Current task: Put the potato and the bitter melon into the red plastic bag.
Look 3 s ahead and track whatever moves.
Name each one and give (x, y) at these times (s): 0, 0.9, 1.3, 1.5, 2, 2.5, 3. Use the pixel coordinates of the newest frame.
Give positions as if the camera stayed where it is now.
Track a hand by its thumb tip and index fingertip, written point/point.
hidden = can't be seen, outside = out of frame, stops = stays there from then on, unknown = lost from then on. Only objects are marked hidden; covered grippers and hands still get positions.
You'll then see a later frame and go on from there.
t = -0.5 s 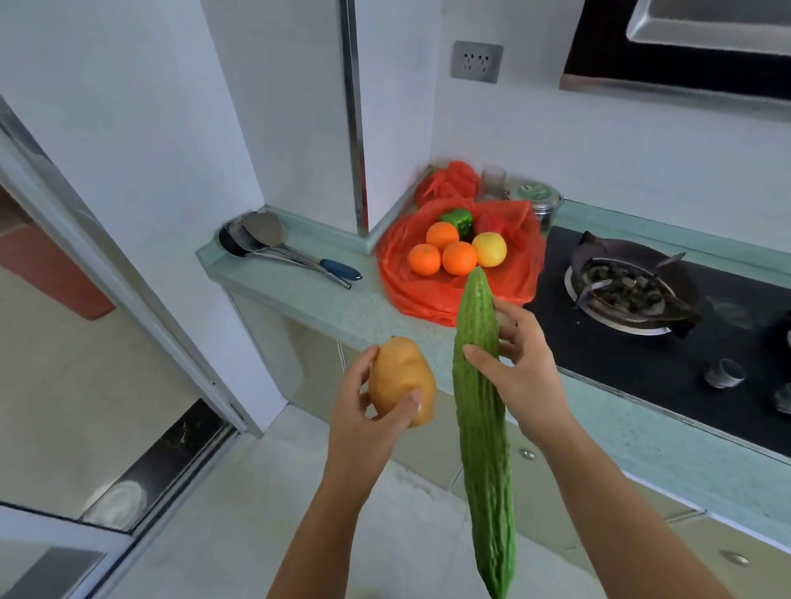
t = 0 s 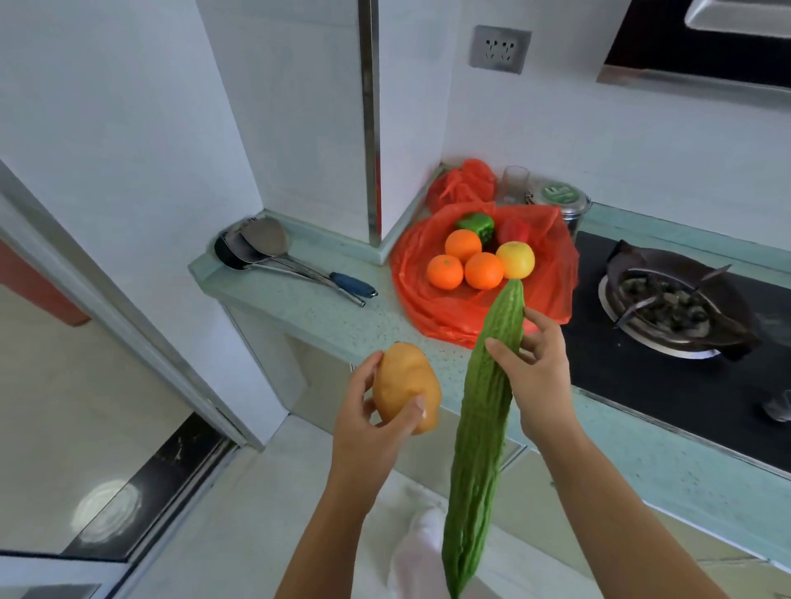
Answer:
yellow-brown potato: (407, 387) (458, 223) (460, 209) (455, 202) (459, 209) (496, 232) (509, 224)
long green bitter melon: (481, 435) (488, 303) (487, 298) (483, 302) (480, 303) (485, 278) (499, 274)
left hand: (419, 396)/(386, 350) (469, 231)/(458, 205) (469, 216)/(465, 194) (462, 209)/(460, 189) (466, 215)/(465, 197) (504, 241)/(506, 212) (514, 238)/(521, 208)
right hand: (487, 339)/(518, 307) (551, 257)/(580, 267) (547, 265)/(578, 279) (536, 269)/(567, 281) (529, 270)/(565, 283) (538, 261)/(564, 255) (534, 258)/(559, 246)

